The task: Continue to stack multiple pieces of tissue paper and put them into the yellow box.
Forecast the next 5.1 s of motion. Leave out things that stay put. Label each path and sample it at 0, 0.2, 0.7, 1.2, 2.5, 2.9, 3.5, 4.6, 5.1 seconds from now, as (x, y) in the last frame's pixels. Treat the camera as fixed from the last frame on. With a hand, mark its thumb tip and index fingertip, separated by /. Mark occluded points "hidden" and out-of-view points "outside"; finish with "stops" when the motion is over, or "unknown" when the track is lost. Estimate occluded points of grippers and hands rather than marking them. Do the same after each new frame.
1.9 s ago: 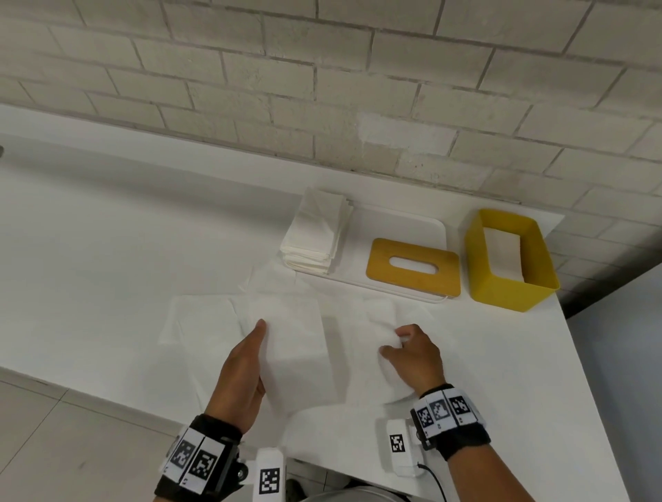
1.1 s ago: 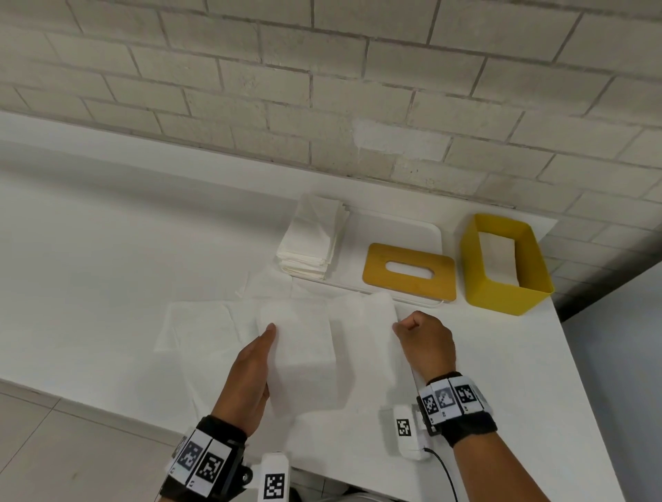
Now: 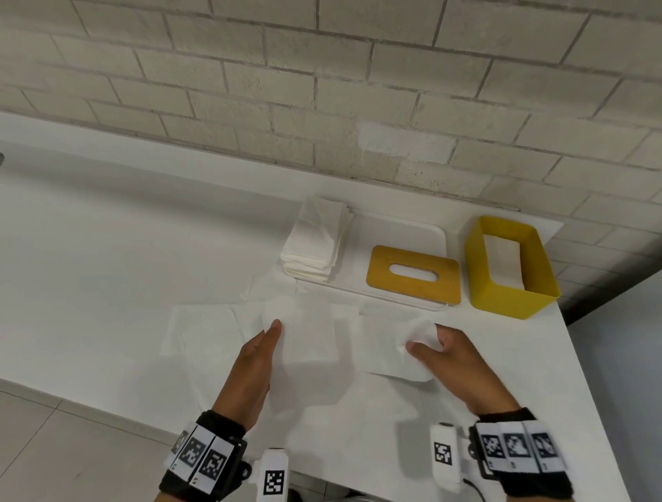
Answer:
stack of white tissues: (305, 347) (312, 325) (350, 388) (334, 367) (331, 333) (384, 333) (408, 316) (423, 353) (440, 310)
white tissue sheet: (395, 347) (406, 388) (364, 351) hidden hidden hidden hidden hidden hidden
white tissue sheet: hidden hidden hidden (400, 359) (381, 324) hidden hidden hidden hidden
left hand: (278, 321)/(297, 323) (290, 306)/(306, 309) (334, 330)/(356, 330) (316, 335)/(328, 340) (309, 308)/(311, 308) (356, 304)/(381, 302) (390, 312)/(404, 305) (404, 350)/(408, 343) (419, 322)/(382, 281)
right hand: (410, 344)/(402, 340) (395, 379)/(381, 384) (360, 335)/(359, 301) (400, 315)/(408, 303) (408, 308)/(402, 316) (409, 307)/(403, 313) (431, 330)/(441, 303) (455, 350)/(440, 339) (461, 318)/(454, 306)

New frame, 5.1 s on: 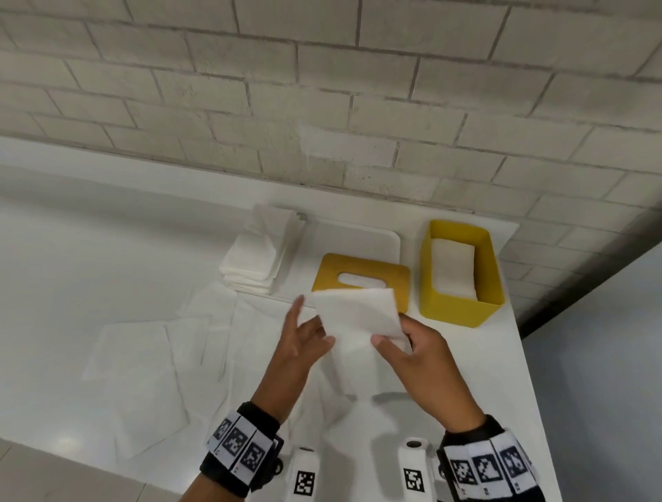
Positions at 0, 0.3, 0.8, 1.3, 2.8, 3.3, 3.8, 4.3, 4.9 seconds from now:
stack of white tissues: (358, 326) (384, 312) (374, 335) (368, 342) (357, 352) (357, 361) (358, 360) (339, 358) (343, 323)
left hand: (333, 340)/(306, 295) (353, 330)/(366, 313) (358, 348)/(361, 332) (361, 355)/(356, 334) (318, 353)/(321, 347) (324, 365)/(327, 361) (326, 364)/(327, 354) (317, 355)/(316, 343) (313, 312)/(317, 301)
right hand: (377, 335)/(370, 322) (389, 329)/(388, 307) (382, 351)/(385, 331) (379, 352)/(379, 332) (404, 357)/(393, 351) (404, 364)/(391, 351) (394, 367)/(389, 349) (368, 342)/(352, 335) (382, 352)/(375, 327)

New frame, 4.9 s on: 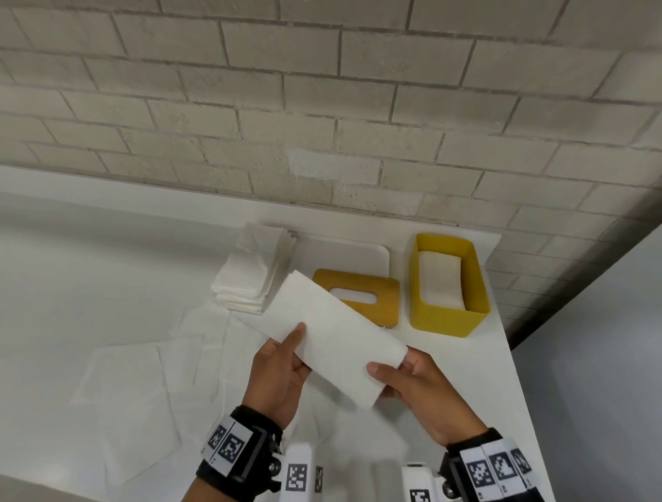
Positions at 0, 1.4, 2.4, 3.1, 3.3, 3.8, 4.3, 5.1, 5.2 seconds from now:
stack of white tissues: (333, 337) (450, 266) (439, 279) stops
stack of white tissues: hidden (355, 374) (355, 374) (266, 338) (223, 378) (137, 416) (141, 409) (171, 337) (179, 332)
white tissue sheet: hidden hidden hidden hidden hidden (253, 384) (255, 377) (214, 374) (187, 370)
left hand: (303, 328)/(308, 317) (252, 386)/(256, 376) (258, 398)/(262, 389) (210, 387)/(221, 337) (204, 365)/(223, 357) (116, 398)/(135, 393) (114, 399)/(133, 391) (148, 341)/(176, 329) (166, 346)/(196, 334)
right hand: (372, 364)/(364, 340) (447, 284)/(453, 269) (375, 375)/(395, 354) (287, 331)/(275, 326) (235, 352)/(234, 352) (260, 367)/(291, 339) (265, 351)/(286, 331) (229, 330)/(215, 325) (213, 337)/(198, 336)

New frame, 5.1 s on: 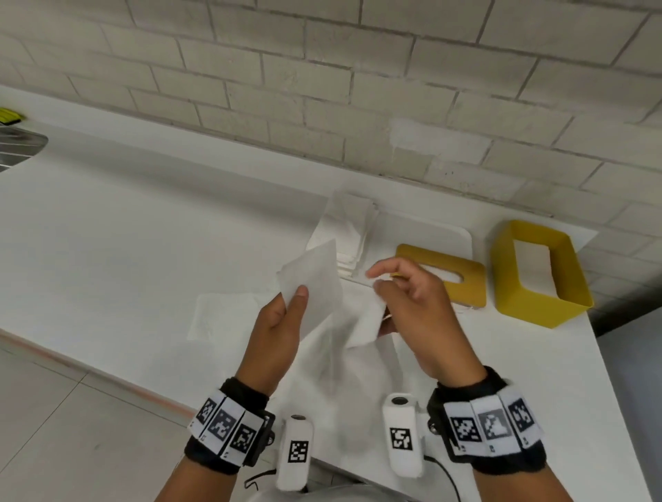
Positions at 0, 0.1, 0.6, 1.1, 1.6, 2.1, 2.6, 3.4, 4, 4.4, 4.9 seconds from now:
stack of white tissues: (311, 285) (321, 281) (321, 300) (310, 286) (336, 321) (284, 312) (253, 334) (266, 335) (309, 339) stops
white tissue sheet: (367, 323) (342, 316) (349, 316) (347, 310) hidden hidden hidden hidden hidden hidden hidden
white tissue sheet: hidden hidden hidden hidden hidden hidden (347, 341) (354, 311) (387, 346) (403, 353) (382, 362)
left hand: (300, 286)/(318, 278) (316, 292)/(339, 285) (315, 307)/(327, 303) (306, 306)/(322, 293) (317, 305)/(338, 294) (246, 289)/(270, 279) (213, 311)/(237, 303) (242, 310)/(255, 307) (288, 316)/(301, 314) stops
right hand: (381, 285)/(370, 278) (365, 289)/(352, 286) (375, 271)/(368, 278) (363, 274)/(365, 268) (358, 274)/(374, 253) (344, 353)/(350, 316) (357, 333)/(374, 314) (383, 297)/(381, 289) (413, 318)/(418, 329) (409, 331)/(426, 322) (386, 332)/(404, 313)

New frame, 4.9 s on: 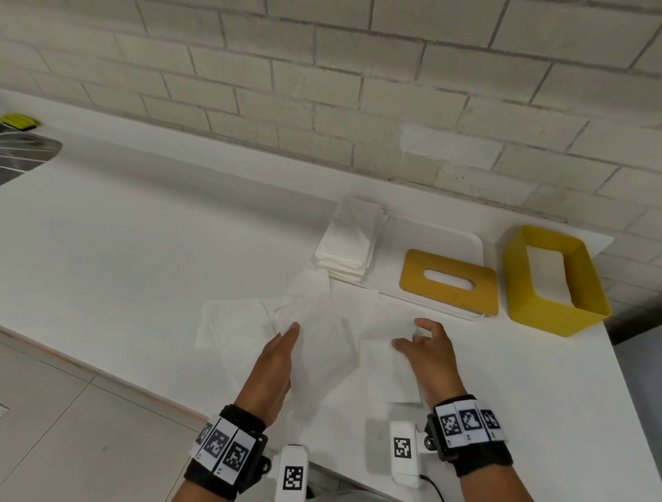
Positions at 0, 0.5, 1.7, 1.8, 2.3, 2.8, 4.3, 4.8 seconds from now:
stack of white tissues: (319, 350) (317, 349) (327, 339) (327, 340) (339, 361) (261, 332) (319, 307) (383, 321)
white tissue sheet: (391, 371) (337, 338) (342, 349) (342, 350) hidden hidden hidden hidden
white tissue sheet: hidden hidden hidden hidden hidden (354, 344) (355, 359) hidden
left hand: (296, 325)/(308, 323) (314, 317)/(340, 322) (309, 324)/(335, 315) (306, 318)/(336, 311) (324, 333)/(340, 325) (247, 319)/(257, 315) (327, 316)/(351, 316) (364, 303)/(387, 301)
right hand: (395, 340)/(414, 321) (329, 341)/(370, 284) (369, 315)/(364, 321) (370, 315)/(366, 321) (365, 320)/(361, 326) (360, 326)/(375, 317) (382, 313)/(388, 303) (417, 296)/(417, 296)

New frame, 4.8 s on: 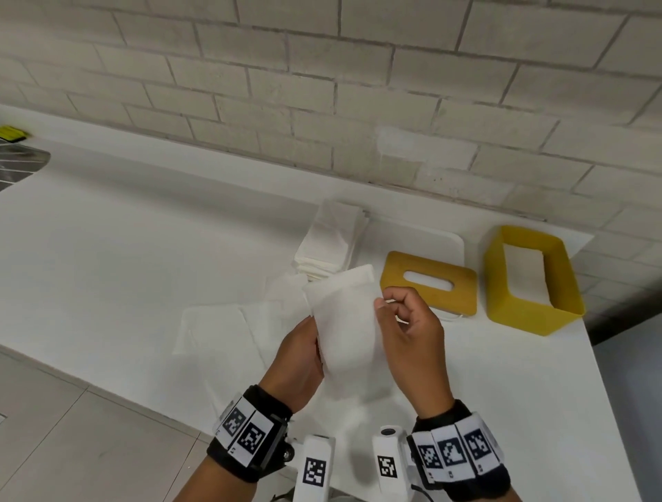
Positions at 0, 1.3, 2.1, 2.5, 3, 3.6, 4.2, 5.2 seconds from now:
stack of white tissues: (348, 326) (465, 323) (469, 358) (489, 361) (491, 323) (483, 327) (452, 310) (558, 266)
left hand: (330, 308)/(354, 305) (427, 336)/(421, 331) (425, 357)/(425, 344) (469, 346)/(473, 322) (480, 328)/(485, 318) (461, 330)/(457, 321) (447, 315)/(446, 304) (365, 359)/(377, 352)
right hand: (380, 300)/(380, 300) (503, 316)/(505, 316) (505, 367)/(507, 356) (508, 360)/(507, 355) (512, 323)/(510, 317) (501, 334)/(497, 327) (494, 343)/(491, 321) (553, 284)/(561, 268)

